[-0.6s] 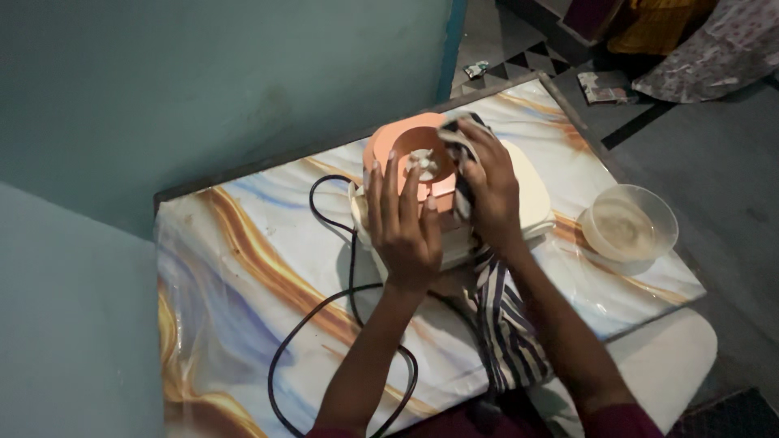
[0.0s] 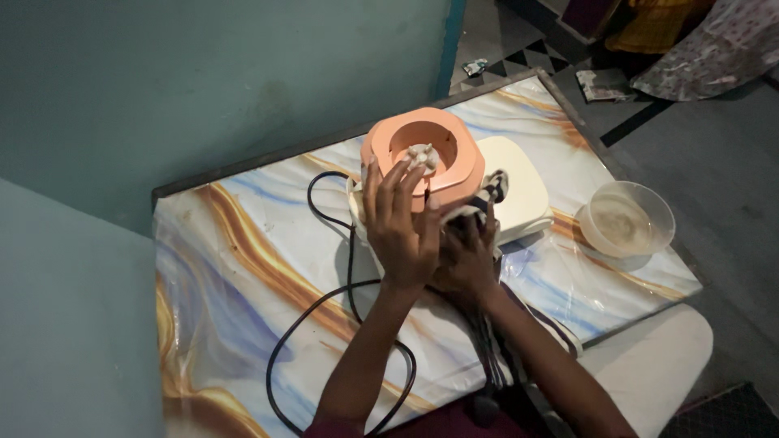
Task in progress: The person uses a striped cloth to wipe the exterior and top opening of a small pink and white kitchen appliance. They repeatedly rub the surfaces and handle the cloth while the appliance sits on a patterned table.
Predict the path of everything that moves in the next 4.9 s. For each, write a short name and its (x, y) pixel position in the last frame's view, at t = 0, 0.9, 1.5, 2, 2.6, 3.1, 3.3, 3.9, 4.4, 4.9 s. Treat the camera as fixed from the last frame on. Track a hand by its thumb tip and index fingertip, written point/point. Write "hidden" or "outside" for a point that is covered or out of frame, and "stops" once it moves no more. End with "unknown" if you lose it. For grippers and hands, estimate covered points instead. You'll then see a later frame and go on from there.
navy and white striped cloth: (487, 310) (499, 303) (512, 288) (500, 306) (507, 306) (516, 302) (516, 305) (531, 292) (520, 308) (494, 288)
left hand: (432, 198)/(419, 169) (453, 195)/(424, 172) (453, 200)/(427, 175) (456, 197)/(426, 173) (456, 197)/(429, 175) (456, 197)/(429, 172) (455, 196)/(427, 175) (459, 199)/(427, 174) (458, 199)/(429, 175) (429, 199)/(391, 159)
right hand: (430, 262)/(440, 230) (468, 174)/(466, 149) (468, 147)/(459, 111) (469, 189)/(468, 163) (470, 189)/(464, 157) (474, 196)/(469, 165) (481, 214)/(487, 187) (501, 135)/(509, 139) (529, 221)/(544, 217) (420, 162)/(429, 111)

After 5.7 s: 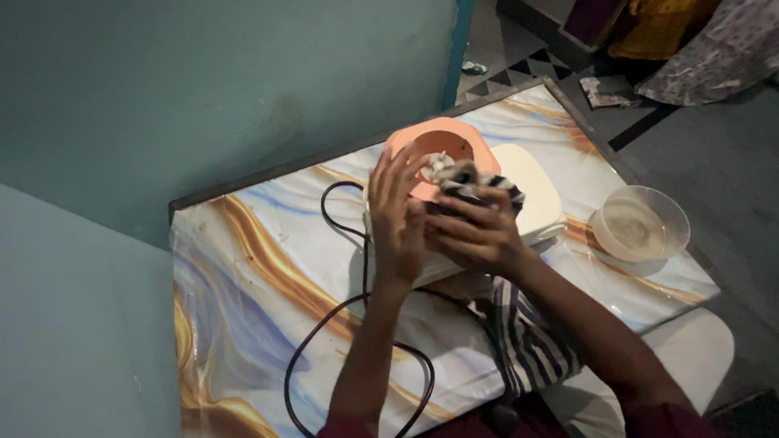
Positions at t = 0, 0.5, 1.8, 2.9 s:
left hand: (415, 203)/(426, 158) (464, 158)/(422, 114) (480, 168)/(453, 132) (478, 162)/(451, 128)
right hand: (428, 241)/(429, 232) (447, 135)/(430, 108) (479, 205)/(471, 177) (530, 186)/(547, 186)

